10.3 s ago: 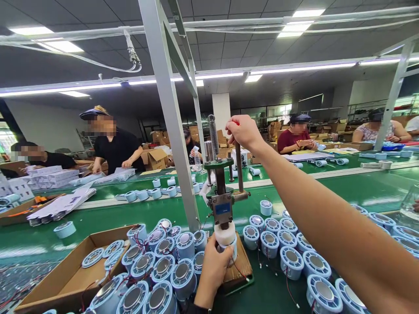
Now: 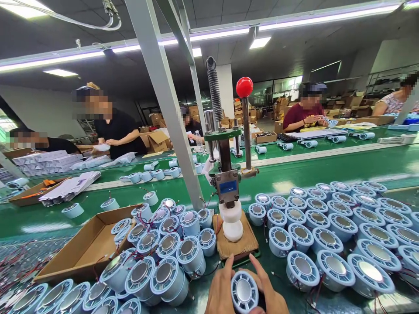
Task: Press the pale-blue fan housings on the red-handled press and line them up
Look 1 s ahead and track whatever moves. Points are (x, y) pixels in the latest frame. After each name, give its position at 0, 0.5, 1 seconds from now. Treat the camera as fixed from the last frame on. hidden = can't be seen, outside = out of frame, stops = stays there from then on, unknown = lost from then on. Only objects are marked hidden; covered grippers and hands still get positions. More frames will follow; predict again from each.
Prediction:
pale-blue fan housing: (244, 292) (231, 260) (220, 232)
red-knobbed press lever: (246, 118) (246, 118) (242, 129)

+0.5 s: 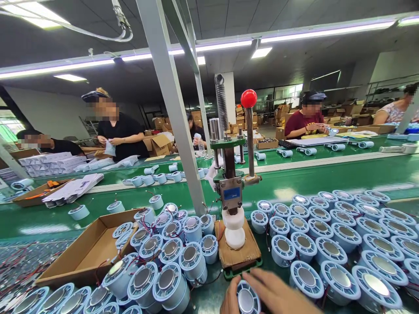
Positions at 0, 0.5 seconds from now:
pale-blue fan housing: (234, 266) (223, 237)

